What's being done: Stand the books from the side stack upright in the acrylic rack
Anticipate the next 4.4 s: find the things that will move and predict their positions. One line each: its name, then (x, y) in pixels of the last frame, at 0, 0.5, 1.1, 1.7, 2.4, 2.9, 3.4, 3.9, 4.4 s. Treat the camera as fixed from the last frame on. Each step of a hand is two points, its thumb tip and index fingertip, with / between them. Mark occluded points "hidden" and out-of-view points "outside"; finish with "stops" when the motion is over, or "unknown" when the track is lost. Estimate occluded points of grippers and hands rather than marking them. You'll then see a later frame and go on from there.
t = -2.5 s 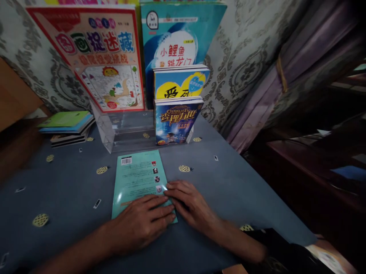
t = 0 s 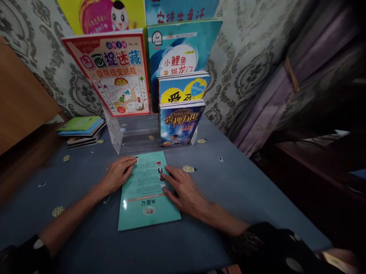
left hand: (133, 165)/(138, 161) (156, 157)/(164, 155) (161, 160)/(166, 159) (160, 160)/(164, 159) (159, 155)/(163, 157) (159, 198)/(163, 184) (153, 217)/(166, 206) (152, 222)/(163, 207) (147, 218)/(162, 208)
right hand: (164, 187)/(159, 175) (164, 187)/(159, 174) (154, 207)/(149, 196) (158, 191)/(153, 181) (152, 230)/(150, 192) (164, 221)/(157, 188) (167, 211)/(158, 196) (167, 220)/(157, 209) (159, 173)/(153, 160)

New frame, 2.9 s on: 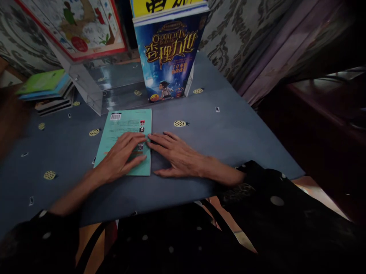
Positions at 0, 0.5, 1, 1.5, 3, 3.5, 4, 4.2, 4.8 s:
Journey to the West book with teal back cover: (126, 140) (126, 140) (126, 140) (126, 140) (119, 171) (121, 146) (122, 126) (112, 119) outside
left hand: (146, 154)/(150, 141) (141, 170)/(153, 160) (140, 174)/(150, 161) (134, 172)/(147, 161) (87, 196)/(111, 180) (96, 145)/(117, 138) (82, 127)/(107, 133) (71, 119)/(98, 132) unknown
right hand: (153, 172)/(144, 145) (156, 164)/(145, 152) (155, 171)/(145, 163) (147, 131)/(139, 118) (160, 197)/(144, 178) (157, 149)/(148, 134) (154, 127)/(150, 127) (147, 117)/(145, 121) outside

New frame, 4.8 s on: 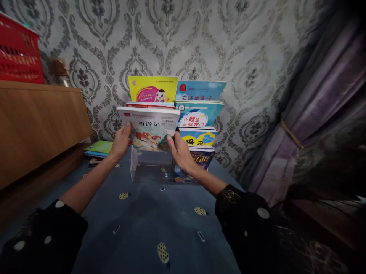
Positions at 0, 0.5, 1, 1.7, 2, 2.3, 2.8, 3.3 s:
Journey to the West book with teal back cover: (149, 129) (148, 144) (150, 143) (152, 142) (152, 145) (151, 144) (147, 111) (151, 117)
left hand: (129, 121)/(137, 129) (134, 132)/(136, 137) (135, 133)/(132, 138) (135, 132)/(133, 138) (135, 134)/(134, 139) (137, 139)/(137, 142) (126, 103)/(127, 107) (134, 113)/(134, 111)
right hand: (167, 136)/(170, 141) (163, 143)/(163, 139) (162, 148)/(171, 134) (161, 152)/(168, 138) (162, 151)/(168, 137) (161, 148)/(169, 135) (162, 121)/(177, 94) (166, 127)/(176, 103)

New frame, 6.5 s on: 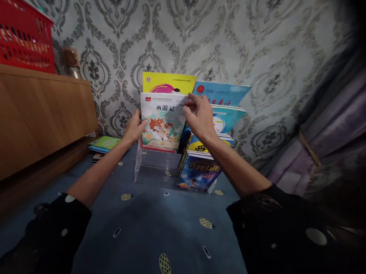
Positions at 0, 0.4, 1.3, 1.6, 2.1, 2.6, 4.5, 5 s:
thin lime green book: (105, 142) (105, 142) (105, 142) (105, 142) (105, 142) hidden hidden (150, 213)
left hand: (148, 121)/(145, 117) (146, 125)/(143, 118) (154, 115)/(159, 97) (150, 115)/(155, 97) (116, 149)/(114, 146) unknown
right hand: (185, 108)/(182, 95) (182, 118)/(179, 107) (182, 122)/(180, 108) (181, 130)/(179, 109) (161, 217)/(151, 212) (163, 217)/(154, 213) (163, 222)/(154, 219) (165, 226)/(158, 213)

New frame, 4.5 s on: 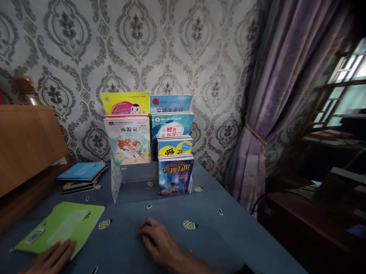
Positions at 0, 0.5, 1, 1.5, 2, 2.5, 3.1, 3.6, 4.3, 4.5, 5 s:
thin lime green book: hidden (120, 232) (134, 224) (135, 239) (133, 247) stops
right hand: (145, 238)/(135, 239) (146, 242)/(137, 229) (146, 242)/(139, 230) (143, 233)/(136, 220) (147, 218)/(146, 204) (151, 220)/(149, 205) (150, 222)/(146, 210) (152, 222)/(147, 210) (151, 221)/(148, 208) (149, 225)/(148, 209) (148, 227)/(147, 212)

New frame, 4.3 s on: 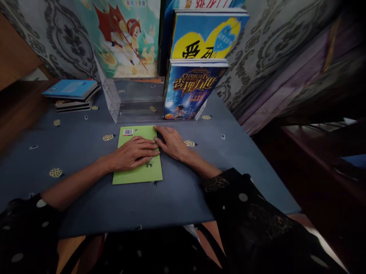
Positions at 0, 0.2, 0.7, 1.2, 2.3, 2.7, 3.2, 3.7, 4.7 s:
left hand: (151, 158)/(161, 155) (151, 168)/(162, 166) (132, 143)/(140, 140) (121, 134)/(127, 132) (129, 134)/(135, 130) (144, 133)/(150, 129) (147, 138)/(156, 133) (148, 163)/(159, 159) (118, 143)/(126, 135)
right hand: (155, 139)/(152, 129) (153, 142)/(152, 130) (152, 143)/(151, 132) (130, 149)/(123, 143) (149, 141)/(146, 130) (152, 141)/(148, 129) (155, 147)/(149, 135) (160, 175)/(152, 160) (133, 192)/(125, 176)

